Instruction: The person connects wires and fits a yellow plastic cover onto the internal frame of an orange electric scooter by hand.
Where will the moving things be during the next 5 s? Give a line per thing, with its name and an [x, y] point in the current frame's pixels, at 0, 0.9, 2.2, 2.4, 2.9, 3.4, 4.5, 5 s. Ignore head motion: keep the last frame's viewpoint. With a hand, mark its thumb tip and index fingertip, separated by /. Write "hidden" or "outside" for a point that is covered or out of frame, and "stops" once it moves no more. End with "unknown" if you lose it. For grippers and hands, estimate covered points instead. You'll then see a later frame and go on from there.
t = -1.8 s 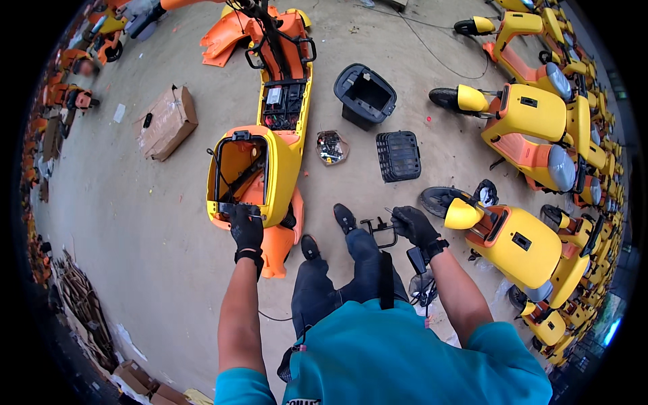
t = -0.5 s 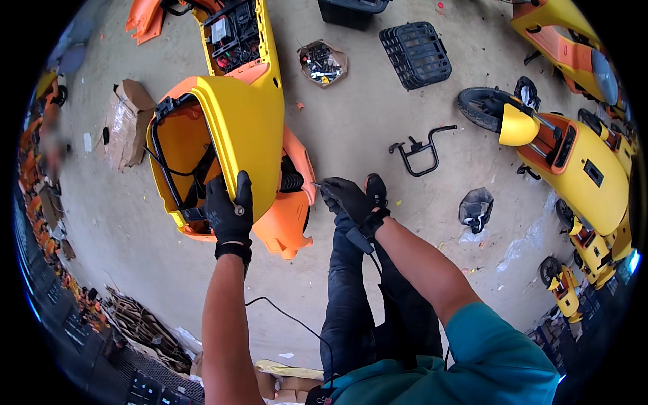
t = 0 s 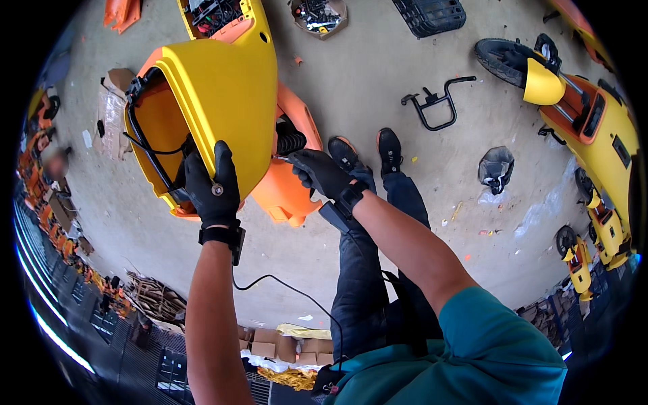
left hand: [218, 147]/[212, 151] [220, 145]/[213, 152] [240, 144]/[225, 149] [237, 143]/[222, 149] [233, 142]/[217, 151] stops
right hand: [294, 155]/[294, 164] [292, 154]/[288, 167] [298, 149]/[295, 165] [299, 148]/[295, 162] [287, 159]/[292, 161] [296, 136]/[297, 157] [299, 146]/[296, 153] [302, 145]/[301, 154]

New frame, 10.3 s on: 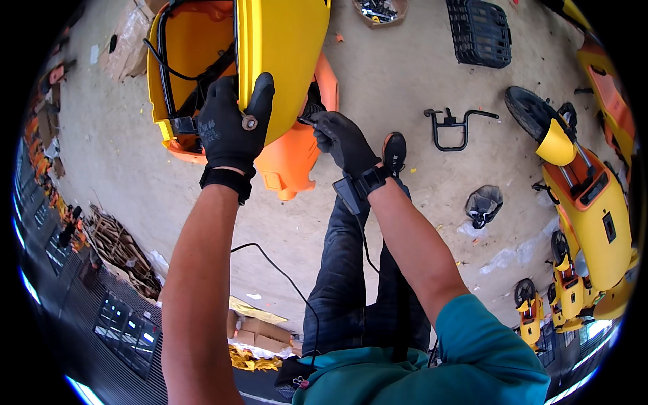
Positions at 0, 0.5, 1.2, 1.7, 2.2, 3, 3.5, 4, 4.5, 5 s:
small black screwdriver: [309, 123] [306, 125] [297, 135] [300, 135] [301, 139] [310, 149] [308, 148] [311, 149] [362, 94] [386, 168]
right hand: [326, 117]/[317, 119] [321, 119]/[313, 123] [300, 112]/[297, 126] [304, 114]/[299, 129] [304, 115]/[296, 128] [309, 116]/[300, 134] [305, 117]/[300, 132] [307, 119]/[307, 131] [361, 82]/[355, 82] [391, 158]/[390, 164]

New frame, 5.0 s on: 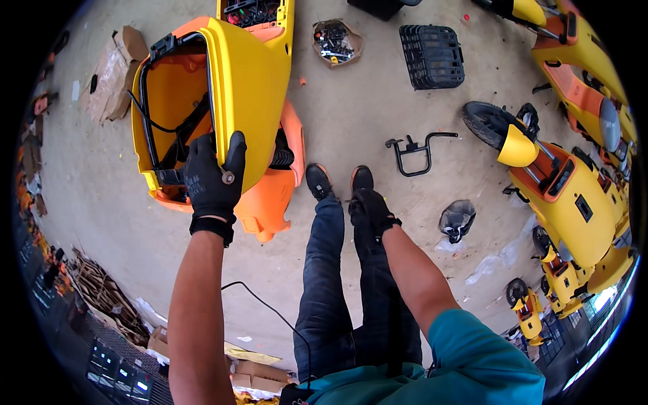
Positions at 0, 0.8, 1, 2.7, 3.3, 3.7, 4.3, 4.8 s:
small black screwdriver: [353, 201] [419, 219] [404, 209] [220, 181] [216, 267] [140, 241] [128, 181] [178, 165]
left hand: [239, 139]/[219, 145] [263, 336]/[264, 338] [275, 346]/[277, 350] [128, 251]/[124, 246] [94, 106]/[91, 104] [124, 114]/[128, 101] [222, 212]/[247, 212] [229, 201]/[248, 204]
right hand: [357, 192]/[357, 198] [415, 204]/[413, 212] [404, 215]/[404, 214] [230, 200]/[222, 183] [212, 264]/[210, 267] [142, 246]/[141, 242] [128, 190]/[128, 181] [179, 172]/[177, 161]

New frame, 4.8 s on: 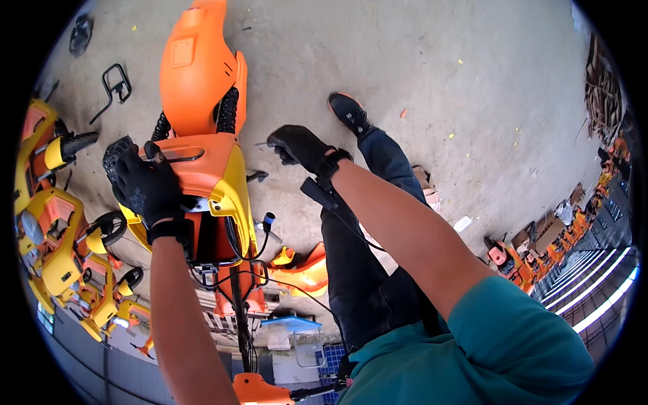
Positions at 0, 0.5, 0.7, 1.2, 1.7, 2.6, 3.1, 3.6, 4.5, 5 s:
small black screwdriver: [268, 143] [251, 137] [250, 139] [250, 134] [248, 139] stops
left hand: [154, 147]/[137, 146] [153, 152]/[147, 146] stops
right hand: [272, 135]/[271, 146] [250, 130]/[254, 142] [250, 129]/[254, 143] [248, 122]/[255, 141] [247, 132]/[251, 139] [244, 128]/[248, 134] [247, 124]/[250, 135] [248, 133]/[250, 138] [249, 126]/[249, 134] [251, 123]/[249, 131]

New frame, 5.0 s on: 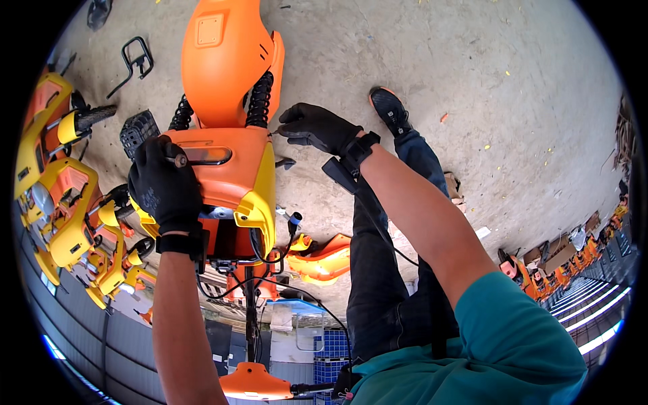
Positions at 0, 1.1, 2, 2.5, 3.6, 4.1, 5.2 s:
small black screwdriver: [277, 132] [282, 130] [275, 136] [282, 131] [331, 196] hidden hidden
left hand: [172, 145]/[166, 141] [174, 149]/[167, 141] [172, 146]/[167, 141] [174, 148]/[167, 141] [179, 179]/[164, 176] [258, 273]/[269, 267] [274, 246]/[285, 244]
right hand: [286, 116]/[283, 123] [286, 120]/[282, 125] [272, 135]/[282, 135] [283, 132]/[287, 134] [339, 202]/[330, 190] [149, 280]/[157, 278] [214, 142]/[210, 110]

